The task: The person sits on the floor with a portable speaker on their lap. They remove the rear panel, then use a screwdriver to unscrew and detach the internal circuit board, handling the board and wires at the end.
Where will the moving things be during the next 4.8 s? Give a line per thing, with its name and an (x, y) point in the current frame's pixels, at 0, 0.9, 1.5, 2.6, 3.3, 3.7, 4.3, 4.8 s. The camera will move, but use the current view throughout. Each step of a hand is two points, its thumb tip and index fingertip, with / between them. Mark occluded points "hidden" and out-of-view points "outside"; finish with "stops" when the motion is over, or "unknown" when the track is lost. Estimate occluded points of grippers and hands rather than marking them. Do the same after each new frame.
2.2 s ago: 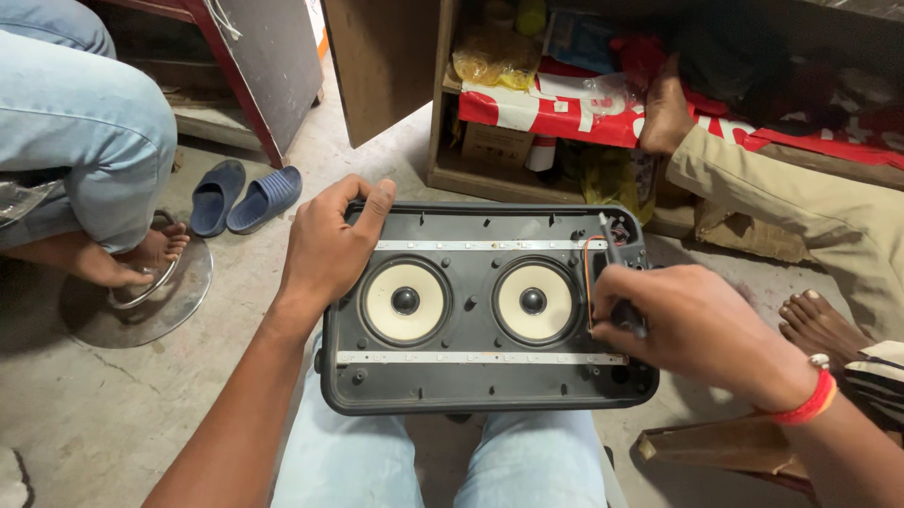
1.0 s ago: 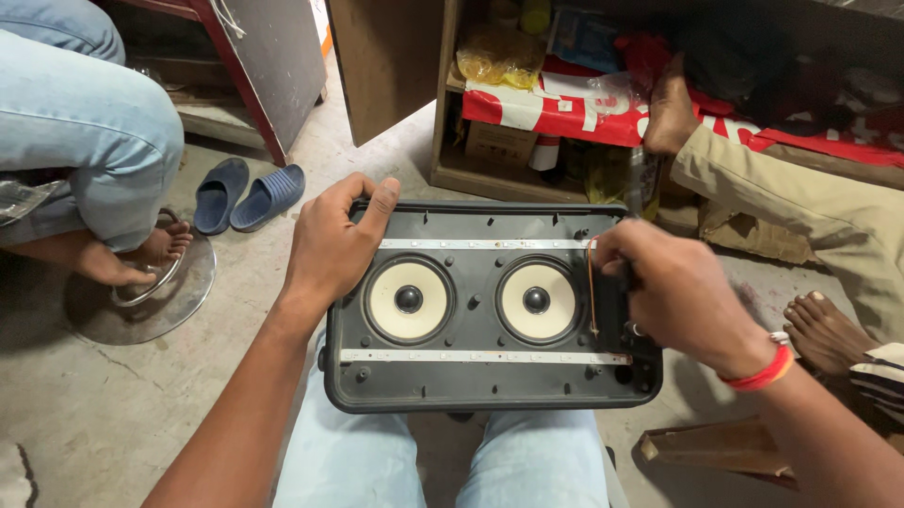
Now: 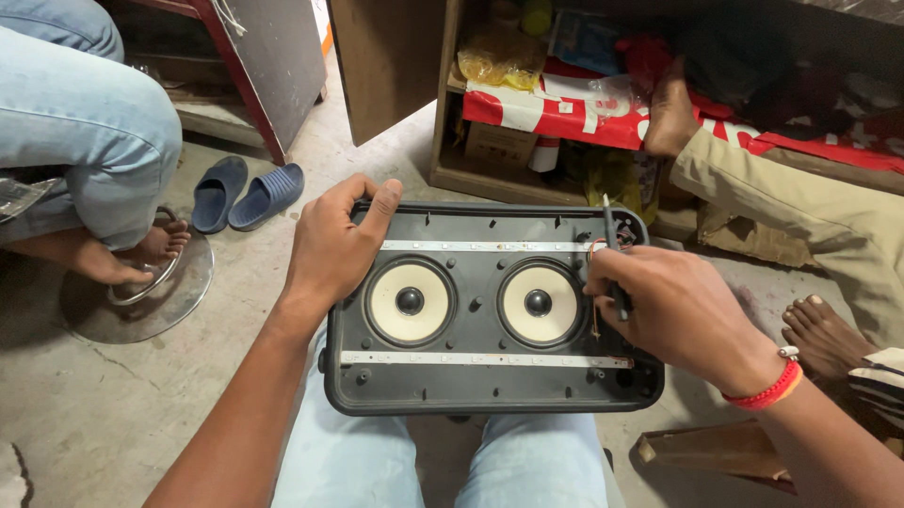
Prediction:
black screwdriver: (614, 254) (641, 204) (682, 214) (726, 214) (792, 220) (620, 275) (594, 286) (673, 255)
right hand: (600, 304)/(604, 285) (631, 263)/(615, 246) (649, 261)/(666, 250) (674, 264)/(683, 253) (727, 232)/(744, 228) (607, 350)/(606, 332) (614, 328)/(595, 328) (643, 308)/(644, 294)

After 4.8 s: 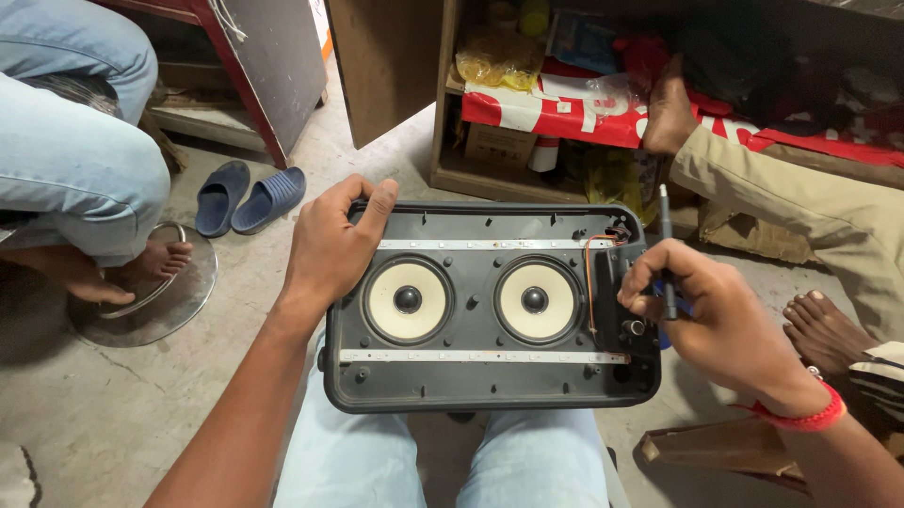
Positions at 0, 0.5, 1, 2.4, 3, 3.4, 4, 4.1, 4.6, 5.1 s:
black screwdriver: (667, 251) (618, 284) (607, 278) (653, 353) (796, 286) (792, 274) (769, 255) (754, 247) (719, 223) (704, 222)
right hand: (638, 304)/(639, 290) (595, 341)/(596, 313) (594, 340)/(591, 317) (605, 372)/(610, 360) (719, 303)/(740, 308) (751, 285)/(752, 278) (791, 238)/(735, 240) (761, 237)/(735, 236) (705, 215)/(699, 222) (679, 219)/(682, 223)

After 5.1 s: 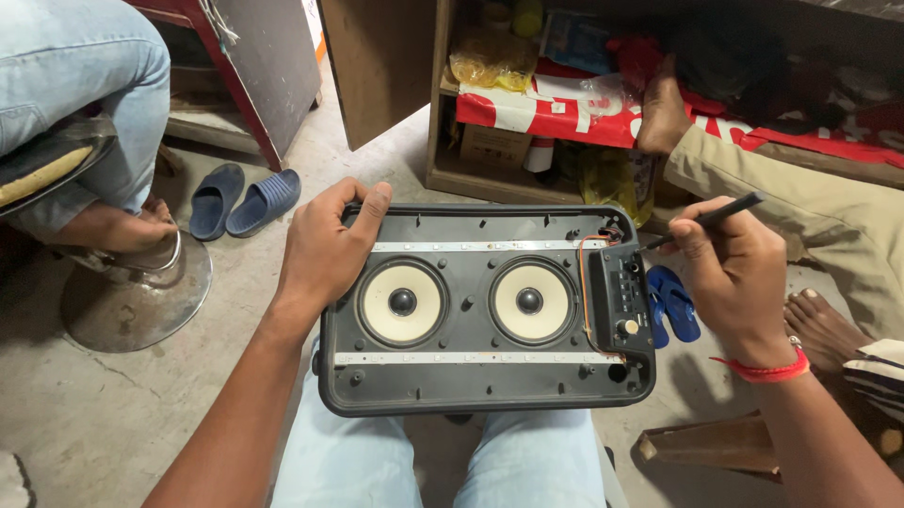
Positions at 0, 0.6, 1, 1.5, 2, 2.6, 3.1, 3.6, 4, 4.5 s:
black screwdriver: (702, 222) (695, 209) (683, 208) (674, 206) (685, 201) (675, 209) (667, 212) (677, 203) (678, 198) (676, 216)
left hand: (386, 187)/(372, 213) (412, 218)/(397, 203) (417, 218)/(394, 207) (413, 219)/(392, 209) stops
right hand: (676, 219)/(680, 223) (676, 204)/(737, 167) (708, 172)/(718, 165) (716, 174)/(682, 188) (736, 189)/(696, 180) (725, 186)/(666, 204) (725, 181)/(686, 191) (749, 168)/(703, 177) (734, 159)/(685, 191) (670, 189)/(672, 200)

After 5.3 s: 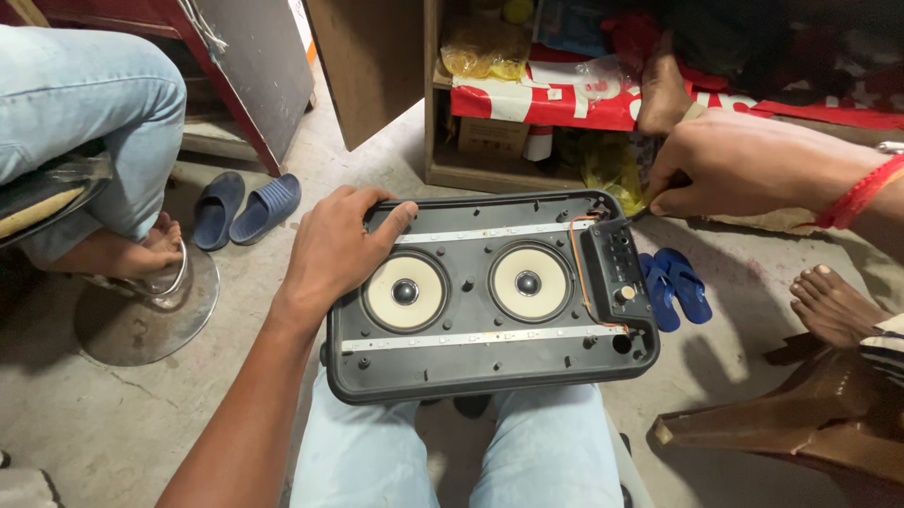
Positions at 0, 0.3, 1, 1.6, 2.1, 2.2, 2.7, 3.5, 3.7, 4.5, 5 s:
black screwdriver: (664, 193) (664, 202) (662, 202) (665, 203) (664, 205) (664, 200) (664, 201) (666, 205) (680, 194) (650, 211) (626, 212)
right hand: (661, 209)/(660, 199) (668, 212)/(689, 206) (665, 214)/(694, 209) (668, 208)/(702, 209) (677, 206)/(708, 205) (676, 208)/(674, 200) (672, 210)/(672, 198) (690, 211)/(677, 198) (686, 201)/(685, 187) (650, 221)/(649, 206) (628, 220)/(636, 213)

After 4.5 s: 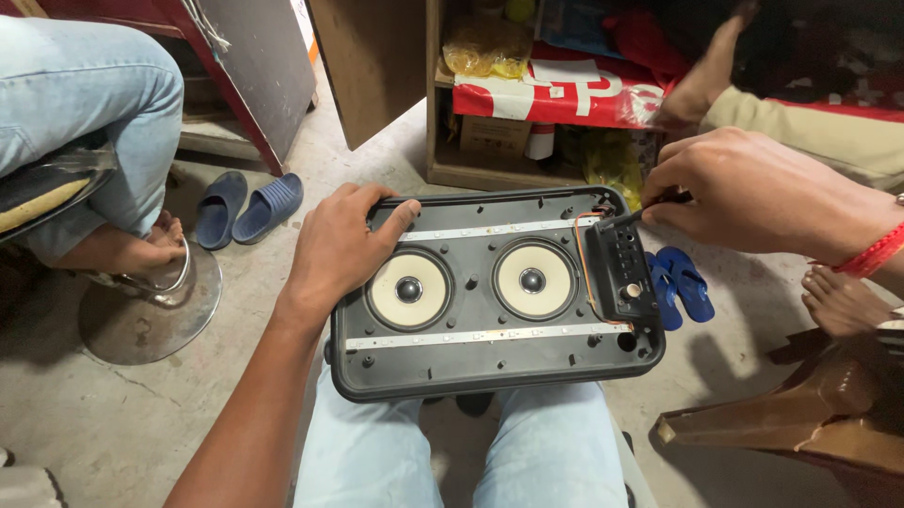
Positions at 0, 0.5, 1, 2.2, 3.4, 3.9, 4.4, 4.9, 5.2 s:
black screwdriver: (653, 207) (629, 209) (625, 211) (627, 212) (622, 211) stops
right hand: (653, 218)/(652, 203) (631, 216)/(639, 209) (623, 220)/(657, 212) (666, 207)/(674, 209) (639, 216)/(653, 210) (624, 213)/(657, 200) (639, 207)/(632, 201) (625, 216)/(672, 202) (646, 208)/(649, 200)

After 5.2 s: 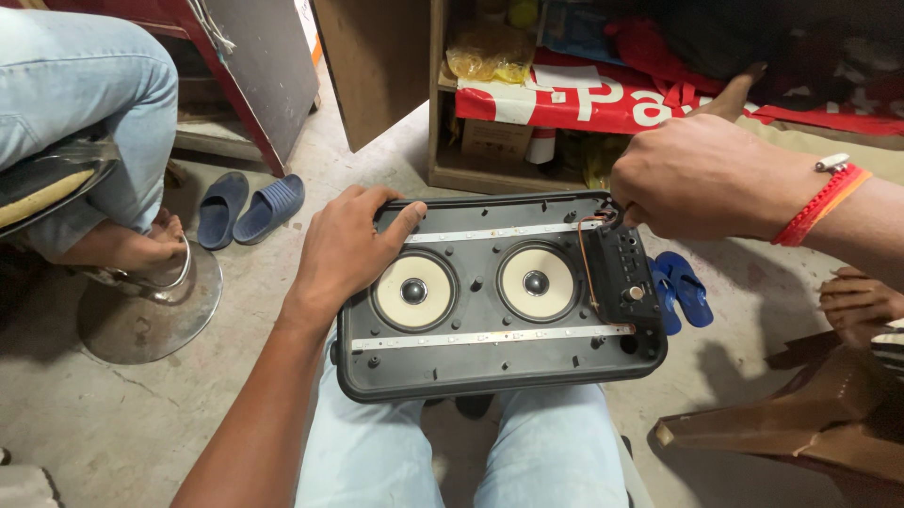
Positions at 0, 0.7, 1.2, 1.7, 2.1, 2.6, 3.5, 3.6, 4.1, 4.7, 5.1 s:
black screwdriver: (619, 217) (616, 215) (617, 217) (626, 210) (623, 211) (625, 208) (634, 211) stops
right hand: (648, 212)/(651, 205) (637, 213)/(680, 202) (633, 217)/(685, 205) (643, 212)/(664, 203) (647, 208)/(658, 201) (639, 214)/(638, 204) (652, 213)/(644, 206) (645, 224)/(629, 211) (652, 220)/(639, 205) (656, 203)/(630, 207) (661, 206)/(651, 206)

